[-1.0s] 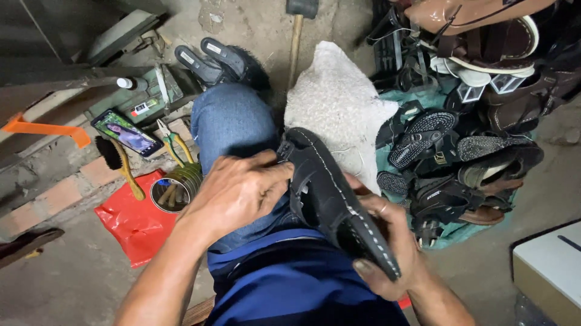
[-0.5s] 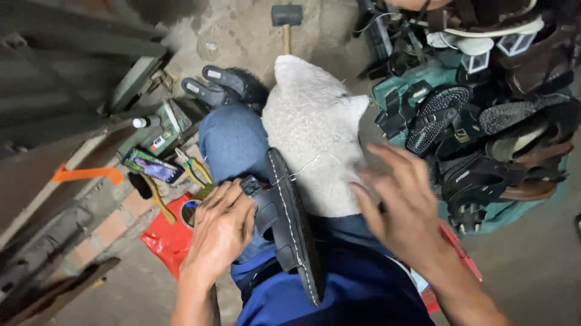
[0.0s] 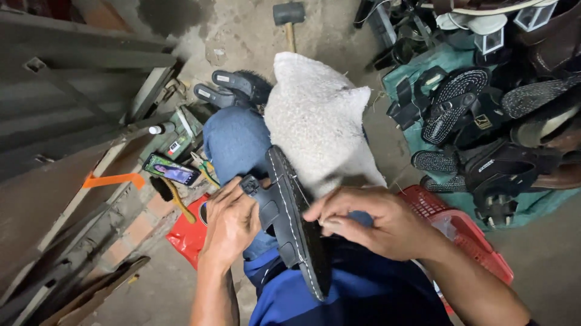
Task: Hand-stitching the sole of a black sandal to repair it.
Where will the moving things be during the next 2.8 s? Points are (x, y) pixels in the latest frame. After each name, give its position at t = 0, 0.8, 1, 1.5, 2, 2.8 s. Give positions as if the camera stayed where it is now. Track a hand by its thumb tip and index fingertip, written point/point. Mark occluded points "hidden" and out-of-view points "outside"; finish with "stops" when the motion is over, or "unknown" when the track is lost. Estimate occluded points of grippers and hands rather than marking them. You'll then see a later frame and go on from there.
black sandal with white stitching: (292, 220) (295, 219) (294, 220) (305, 213) (336, 190) (352, 179)
stitching awl: hidden (246, 206) (236, 220) (237, 223) (255, 210) (288, 196)
white thread: (303, 193) (297, 173) (298, 177) (328, 216) (250, 195) (245, 192)
left hand: (251, 199)/(244, 218) (267, 199)/(249, 215) (247, 225)/(231, 237) (253, 210)/(259, 218) (264, 209)/(262, 198) (297, 191)/(297, 188)
right hand: (332, 221)/(318, 223) (312, 188)/(306, 165) (323, 190)/(311, 173) (401, 297)/(405, 286) (386, 211)/(364, 175) (408, 200)/(399, 164)

